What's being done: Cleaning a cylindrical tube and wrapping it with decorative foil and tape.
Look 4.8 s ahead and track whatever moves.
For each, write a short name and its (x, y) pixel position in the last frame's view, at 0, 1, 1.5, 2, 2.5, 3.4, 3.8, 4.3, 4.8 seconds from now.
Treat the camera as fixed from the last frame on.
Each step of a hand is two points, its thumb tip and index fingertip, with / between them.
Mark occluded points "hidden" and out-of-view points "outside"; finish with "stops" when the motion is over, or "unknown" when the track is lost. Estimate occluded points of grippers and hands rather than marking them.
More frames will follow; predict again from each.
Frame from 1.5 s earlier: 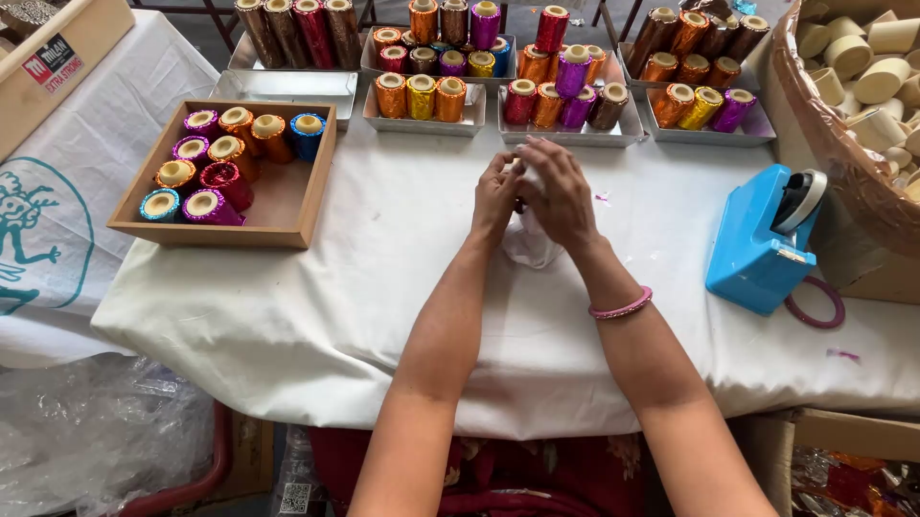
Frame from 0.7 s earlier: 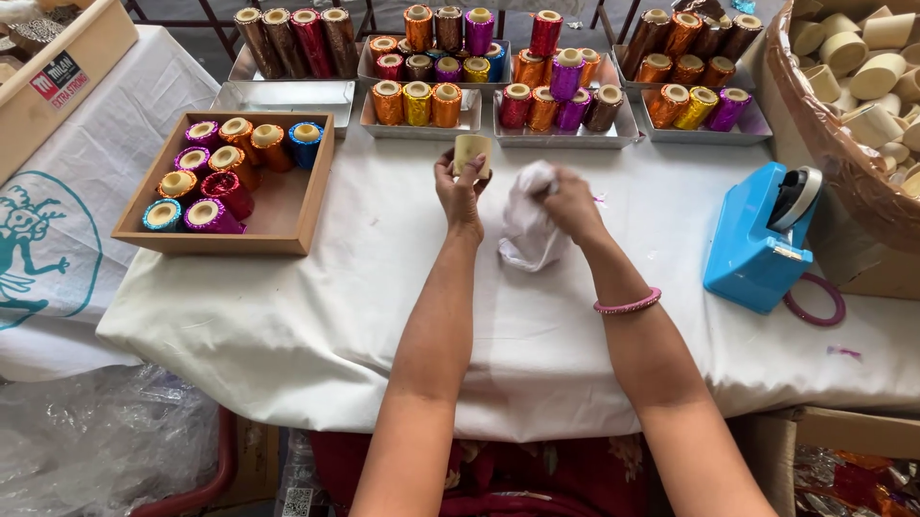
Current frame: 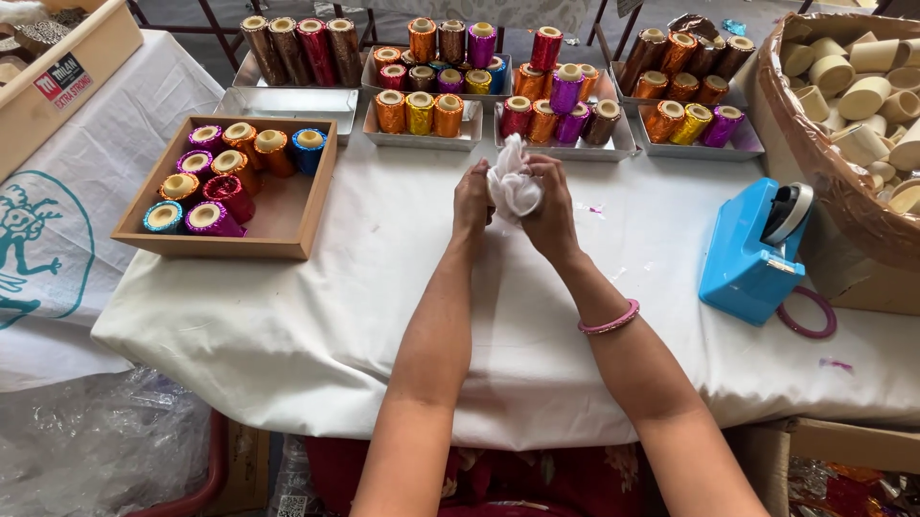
white cloth rag: (513, 184) (517, 201) (508, 191) (507, 190) (528, 197) stops
left hand: (481, 160)/(496, 173) (491, 164)/(499, 171) (493, 162)/(502, 177) (493, 164)/(501, 177) (496, 170)/(503, 169) (501, 165)/(506, 171) stops
right hand: (506, 199)/(524, 170) (517, 192)/(520, 173) (498, 208)/(506, 176) (503, 200)/(507, 175) (528, 192)/(527, 173) (509, 200)/(520, 171) (520, 193)/(526, 168) stops

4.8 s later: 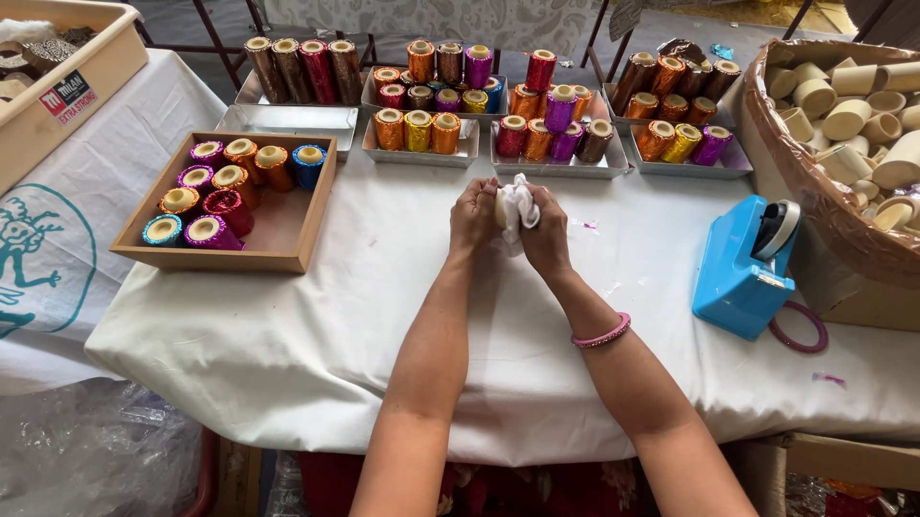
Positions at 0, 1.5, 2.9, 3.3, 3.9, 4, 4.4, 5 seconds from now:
left hand: (493, 179)/(498, 192) (487, 179)/(498, 196) (490, 181)/(497, 198) (488, 182)/(496, 182) (495, 180)/(494, 186) (498, 180)/(495, 183) (500, 179)/(480, 170) (471, 180)/(484, 195)
right hand: (517, 209)/(520, 188) (505, 215)/(509, 189) (499, 217)/(503, 193) (519, 203)/(520, 187) (515, 210)/(518, 187) (521, 205)/(520, 186) (529, 201)/(516, 190) (501, 232)/(505, 204)

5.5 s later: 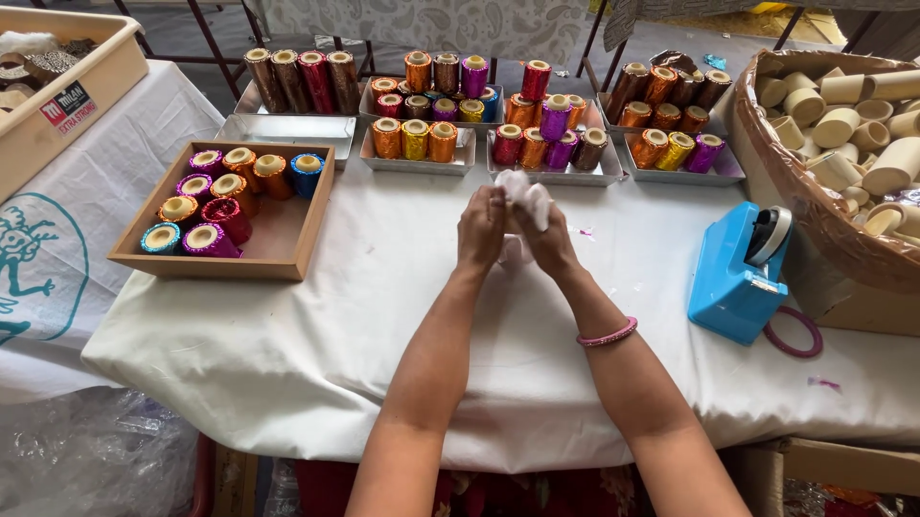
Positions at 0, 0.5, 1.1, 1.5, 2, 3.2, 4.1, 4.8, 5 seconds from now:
short beige cardboard tube: (509, 217) (510, 202) (519, 197) (524, 194) hidden (535, 216) hidden (502, 208) (501, 213)
white cloth rag: (523, 203) (532, 206) (507, 195) (547, 207) (510, 206) (554, 195) (508, 202) (541, 194) (554, 186)
left hand: (497, 189)/(503, 196) (521, 221)/(514, 183) (486, 184)/(496, 188) (532, 201)/(517, 172) (521, 224)/(500, 200) (530, 227)/(529, 196) (505, 229)/(501, 202) (515, 227)/(493, 191) (500, 231)/(493, 197)
right hand: (517, 208)/(514, 198) (526, 204)/(523, 197) (496, 224)/(513, 181) (557, 187)/(549, 187) (510, 218)/(511, 197) (554, 183)/(554, 189) (505, 218)/(512, 196) (548, 200)/(558, 178) (566, 189)/(577, 179)

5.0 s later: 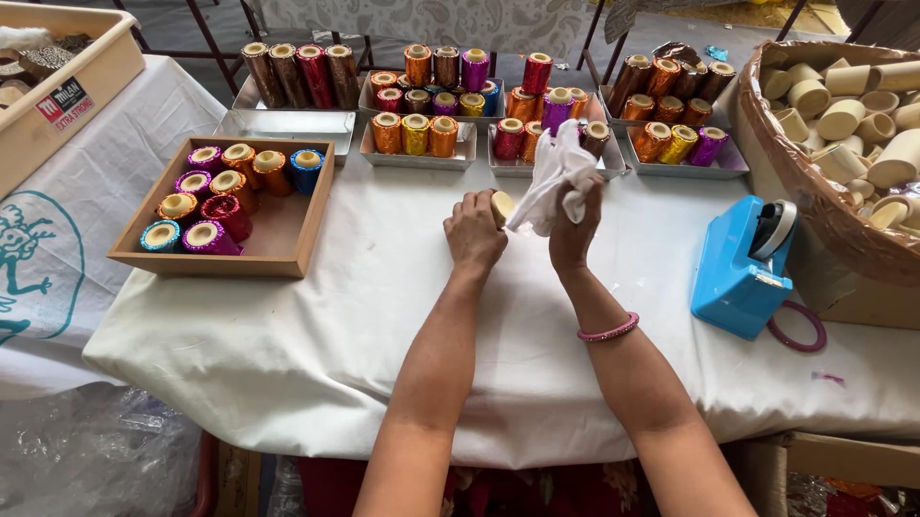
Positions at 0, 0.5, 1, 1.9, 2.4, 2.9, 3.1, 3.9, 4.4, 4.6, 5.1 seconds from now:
short beige cardboard tube: (499, 210) hidden hidden (519, 218) (512, 213) (500, 216) (501, 217) (514, 209) (501, 195) (503, 206) (501, 209)
white cloth rag: (552, 182) (503, 193) (521, 197) (535, 203) (526, 190) (507, 193) (509, 191) (530, 191) (524, 178) (516, 185) (515, 182)
left hand: (497, 228)/(491, 194) (519, 220)/(494, 195) (517, 221)/(508, 190) (529, 230)/(517, 195) (527, 232)/(507, 193) (523, 223)/(502, 201) (520, 218)/(502, 199) (519, 228)/(511, 188) (516, 214)/(491, 176) (518, 219)/(501, 183) (526, 214)/(498, 182)
right hand: (564, 185)/(575, 175) (507, 216)/(508, 190) (527, 202)/(527, 188) (539, 196)/(540, 191) (525, 191)/(529, 185) (515, 217)/(516, 201) (511, 213)/(514, 195) (531, 191)/(535, 183) (526, 192)/(532, 182) (520, 194)/(530, 178) (514, 201)/(524, 173)

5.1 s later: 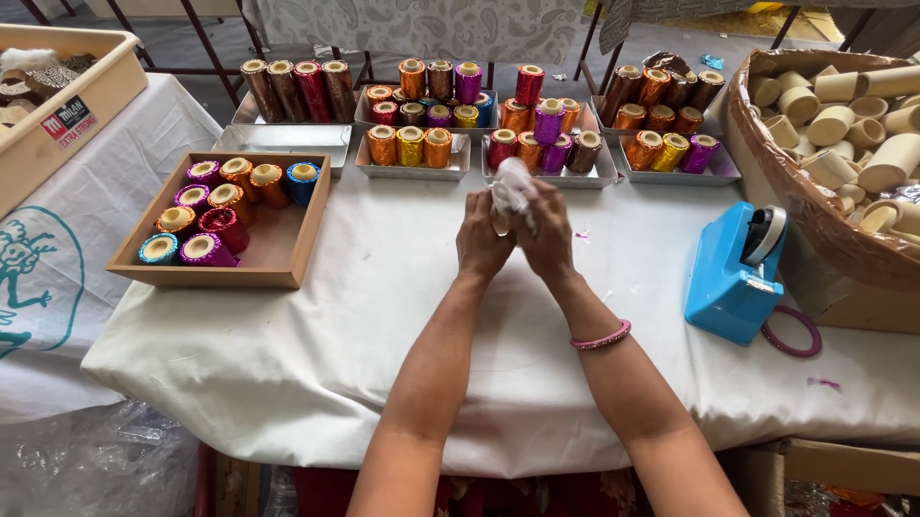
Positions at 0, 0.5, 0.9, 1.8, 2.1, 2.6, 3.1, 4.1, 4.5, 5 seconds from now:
short beige cardboard tube: (500, 217) (500, 205) (498, 223) (497, 221) (501, 220) (488, 213) (478, 215) hidden hidden (512, 219)
white cloth rag: (513, 191) (530, 205) (517, 213) (513, 206) (518, 231) (512, 232) (497, 203) (497, 216) (503, 211) (536, 222)
left hand: (525, 222)/(496, 191) (522, 210)/(485, 189) (496, 197)/(500, 204) (485, 196)/(494, 204) (494, 195)/(496, 197) (490, 197)/(474, 202) (458, 194)/(472, 212) (478, 205)/(494, 216) (481, 198)/(497, 206) (508, 202)/(505, 202)
right hand: (513, 209)/(521, 182) (533, 202)/(532, 187) (511, 223)/(513, 206) (515, 221)/(512, 205) (512, 222)/(508, 213) (511, 215)/(504, 209) (500, 229)/(505, 208) (486, 235)/(496, 205) (497, 221)/(503, 202) (534, 190)/(522, 201)

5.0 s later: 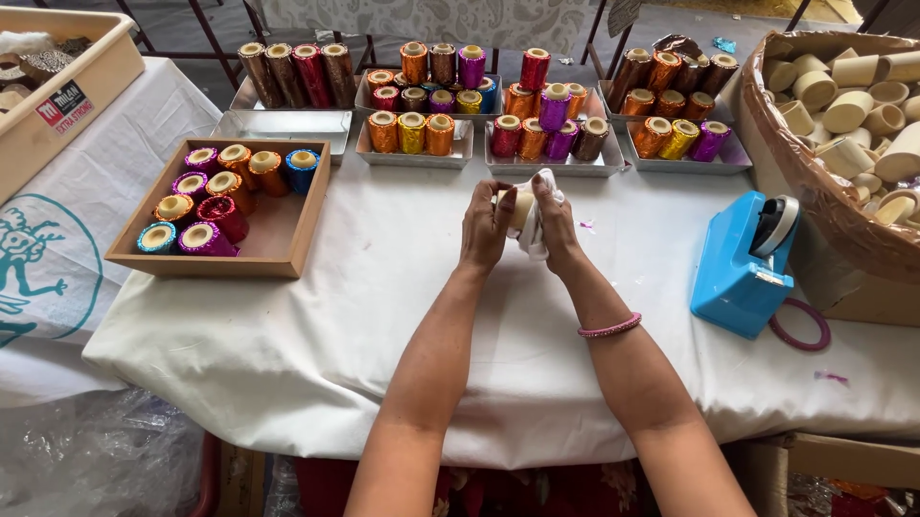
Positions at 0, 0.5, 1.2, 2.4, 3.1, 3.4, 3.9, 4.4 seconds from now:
short beige cardboard tube: (516, 208) (521, 208) (499, 186) (508, 207) (496, 199) (493, 198) (487, 197) hidden
white cloth rag: (540, 211) (544, 191) (520, 187) (523, 189) (518, 200) (519, 189) (512, 203) (489, 212)
left hand: (513, 190)/(509, 190) (540, 227)/(518, 192) (512, 196)/(501, 170) (516, 224)/(507, 190) (526, 213)/(494, 188) (516, 217)/(502, 187) (511, 210)/(478, 185) (476, 181)/(474, 192)
right hand: (539, 179)/(526, 190) (533, 188)/(542, 183) (497, 209)/(525, 175) (513, 200)/(523, 184) (513, 208)/(523, 190) (507, 199)/(518, 182) (504, 220)/(508, 197) (490, 234)/(492, 206)

